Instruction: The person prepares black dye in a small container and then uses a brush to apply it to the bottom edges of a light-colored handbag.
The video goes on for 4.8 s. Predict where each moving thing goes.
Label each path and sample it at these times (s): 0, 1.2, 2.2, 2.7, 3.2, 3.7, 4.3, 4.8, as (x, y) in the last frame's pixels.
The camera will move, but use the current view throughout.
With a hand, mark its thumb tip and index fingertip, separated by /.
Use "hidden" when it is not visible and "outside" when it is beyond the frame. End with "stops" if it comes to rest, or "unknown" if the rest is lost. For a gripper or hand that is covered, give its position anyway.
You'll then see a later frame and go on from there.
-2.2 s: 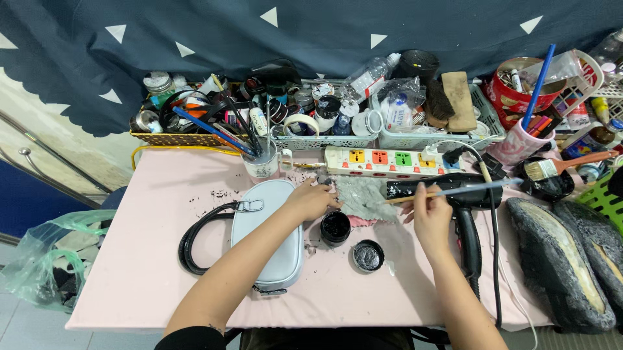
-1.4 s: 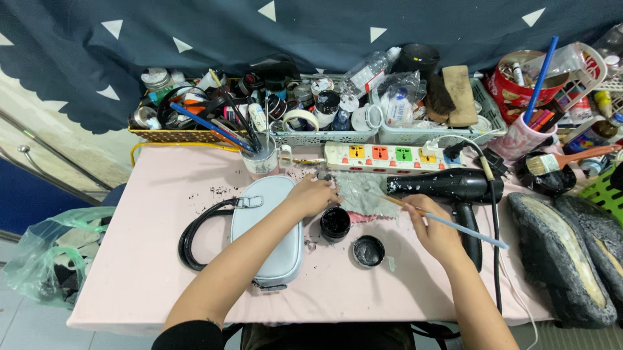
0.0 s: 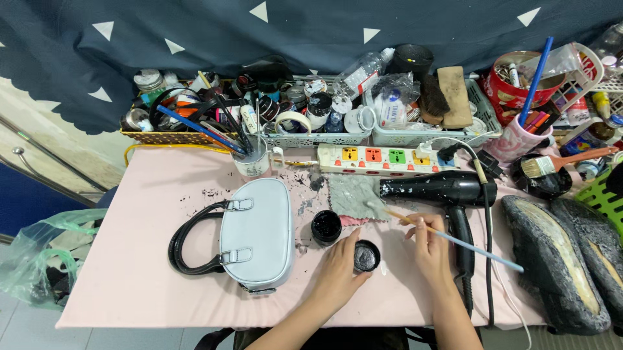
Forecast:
paintbrush with light blue and wood handle: (440, 233) (387, 243) (428, 230) (393, 253) (387, 262) (400, 222) (336, 151) (278, 150)
shallow black jar lid: (365, 256) (297, 198) (301, 200) (306, 203) (306, 203) (305, 193) (304, 180) (286, 178)
left hand: (369, 275)/(355, 229) (303, 218)/(285, 175) (306, 220)/(290, 178) (310, 224)/(295, 180) (311, 225)/(297, 184) (312, 216)/(298, 170) (300, 196)/(302, 149) (281, 161)/(275, 135)
right hand: (417, 220)/(413, 220) (354, 233)/(361, 230) (410, 220)/(411, 223) (357, 231)/(362, 229) (354, 240)/(355, 233) (357, 209)/(359, 204) (317, 162)/(323, 157) (285, 170)/(280, 156)

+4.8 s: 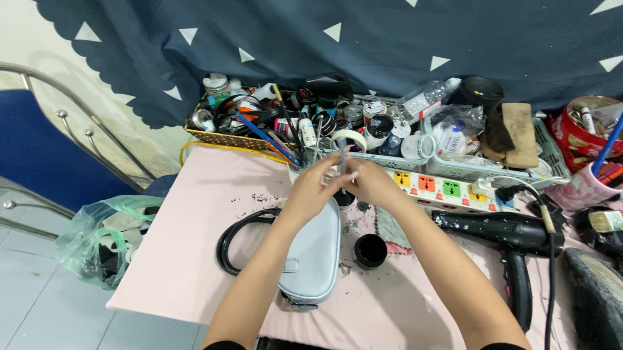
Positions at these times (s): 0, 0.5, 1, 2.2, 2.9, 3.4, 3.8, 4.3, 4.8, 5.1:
paintbrush with light blue and wood handle: (343, 165) (305, 180) (304, 183) (305, 185) (304, 184) (306, 184) (304, 185) (306, 185) (346, 171) (374, 175)
black-handled paintbrush: (290, 124) (290, 124) (289, 112) (391, 140) (333, 130) (389, 133) (381, 113) (287, 128) stops
left hand: (348, 177)/(345, 151) (299, 181)/(301, 171) (299, 184)/(302, 173) (300, 185)/(302, 176) (299, 185)/(301, 175) (301, 185)/(302, 175) (301, 185)/(301, 176) (303, 188)/(304, 178) (320, 198)/(319, 182) (324, 195)/(324, 186)
right hand: (343, 185)/(340, 170) (316, 141)/(328, 126) (291, 117)/(299, 114) (380, 138)/(388, 146) (321, 132)/(334, 139) (379, 126)/(385, 136) (368, 108)/(375, 120) (304, 168)/(304, 145) (339, 177)/(343, 173) (367, 173)/(372, 179)

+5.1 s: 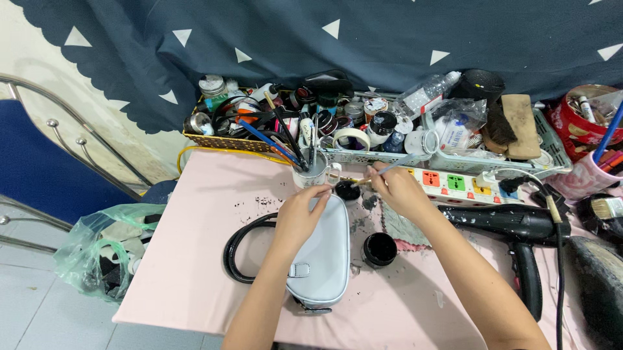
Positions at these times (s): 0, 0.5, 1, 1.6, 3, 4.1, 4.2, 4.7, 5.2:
paintbrush with light blue and wood handle: (378, 173) (399, 171) (405, 181) (430, 188) (494, 280) (492, 263) (485, 268) (513, 282) (460, 286)
shallow black jar lid: (348, 191) (365, 205) (364, 202) (374, 194) (422, 260) stops
black dye jar: (379, 250) (379, 250) (379, 250) (379, 250) (379, 250) (379, 250) (379, 250) (381, 247) (392, 256)
left hand: (328, 196)/(328, 187) (350, 198)/(346, 192) (346, 215)/(347, 200) (368, 211)/(360, 188) (416, 277)/(398, 249) (395, 286)/(379, 267) (393, 289)/(372, 263) (389, 264)/(360, 230) (394, 270)/(381, 237)
right hand: (371, 172)/(375, 177) (387, 178)/(393, 180) (393, 184)/(393, 190) (413, 189)/(411, 191) (460, 270)/(463, 270) (458, 263)/(461, 262) (454, 264)/(457, 264) (468, 262)/(469, 262) (429, 272)/(432, 270)

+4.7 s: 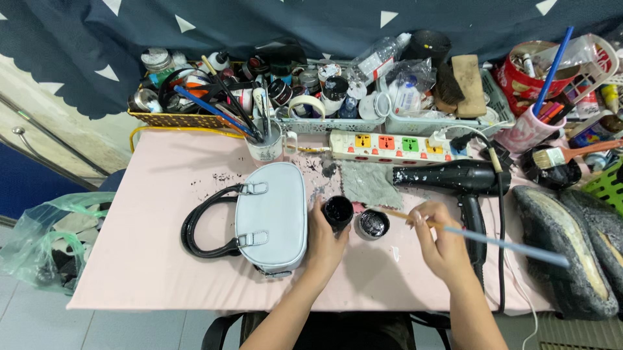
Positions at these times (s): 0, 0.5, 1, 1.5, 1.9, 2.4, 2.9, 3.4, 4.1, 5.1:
paintbrush with light blue and wood handle: (454, 229) (410, 239) (422, 242) (466, 227) (452, 233) (435, 218) (432, 219) (443, 211) (449, 219) (440, 228)
black dye jar: (338, 212) (348, 219) (350, 219) (346, 213) (341, 208) (335, 189) (332, 184) stops
left hand: (348, 228)/(318, 198) (352, 233)/(338, 202) (351, 231)/(340, 202) (352, 229)/(333, 198) (348, 226)/(321, 194) (341, 206)/(315, 175) (362, 249)/(343, 210) (375, 239)/(359, 195) (377, 239)/(363, 194) (385, 241)/(367, 191)
right hand: (414, 216)/(416, 215) (381, 230)/(384, 228) (389, 229)/(390, 228) (444, 219)/(441, 222) (420, 226)/(421, 226) (409, 218)/(413, 216) (407, 220)/(411, 219) (412, 216)/(414, 215) (421, 219)/(423, 219) (416, 222)/(417, 220)

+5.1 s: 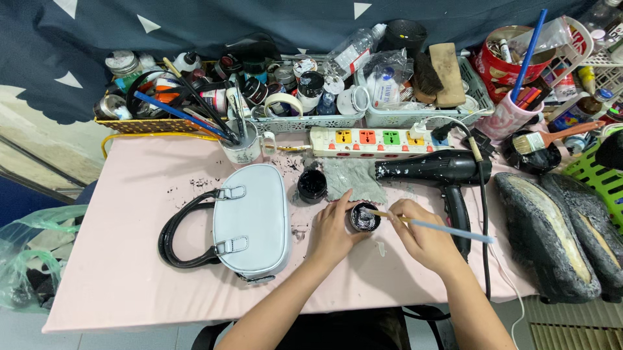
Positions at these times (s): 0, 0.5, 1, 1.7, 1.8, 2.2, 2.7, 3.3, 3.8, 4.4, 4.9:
paintbrush with light blue and wood handle: (421, 223) (431, 238) (441, 231) (443, 248) (450, 248) (466, 230) (446, 212) (451, 220) (452, 219) (472, 217) (483, 213)
left hand: (369, 239)/(348, 190) (366, 236)/(359, 196) (366, 234)/(354, 192) (368, 236)/(345, 191) stops
right hand: (396, 219)/(398, 216) (406, 230)/(409, 228) (407, 222)/(410, 223) (410, 238)/(414, 236) (417, 239)/(419, 238) (430, 223)/(430, 225) (415, 207)/(417, 218) (418, 208)/(418, 220) (419, 207)/(418, 219) (440, 208)/(440, 220) (458, 200)/(455, 208)

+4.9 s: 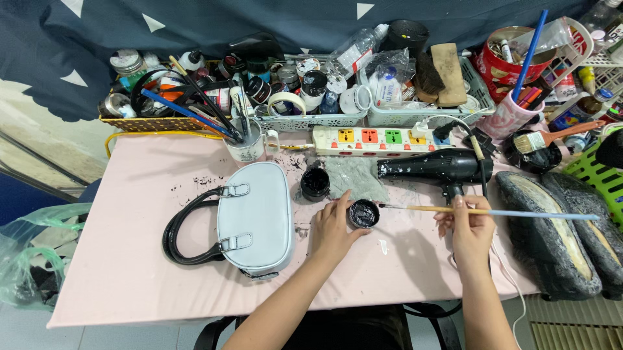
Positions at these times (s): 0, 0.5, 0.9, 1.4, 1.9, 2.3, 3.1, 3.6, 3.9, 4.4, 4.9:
paintbrush with light blue and wood handle: (484, 212) (466, 203) (464, 202) (482, 207) (481, 211) (481, 221) (475, 215) (459, 219) (440, 223) (419, 230) (426, 262)
pale blue handbag with black handles: (254, 217) (254, 217) (254, 217) (254, 217) (254, 217) (254, 217) (254, 217) (254, 217) (254, 217) (266, 222) (257, 207)
left hand: (369, 235)/(347, 191) (368, 235)/(346, 191) (369, 234)/(347, 191) (368, 235)/(347, 191) (369, 234)/(347, 190) (368, 234)/(347, 190) (368, 244)/(344, 187) (218, 218)/(221, 210) (223, 225)/(216, 225) (243, 219)/(234, 217) (236, 216)/(232, 207)
right hand: (459, 200)/(456, 207) (432, 192)/(430, 210) (433, 190)/(430, 210) (445, 190)/(441, 210) (445, 199)/(444, 207) (442, 214)/(443, 218) (470, 204)/(454, 212) (447, 215)/(444, 216) (424, 215)/(419, 213) (401, 222)/(397, 219) (381, 247)/(388, 246)

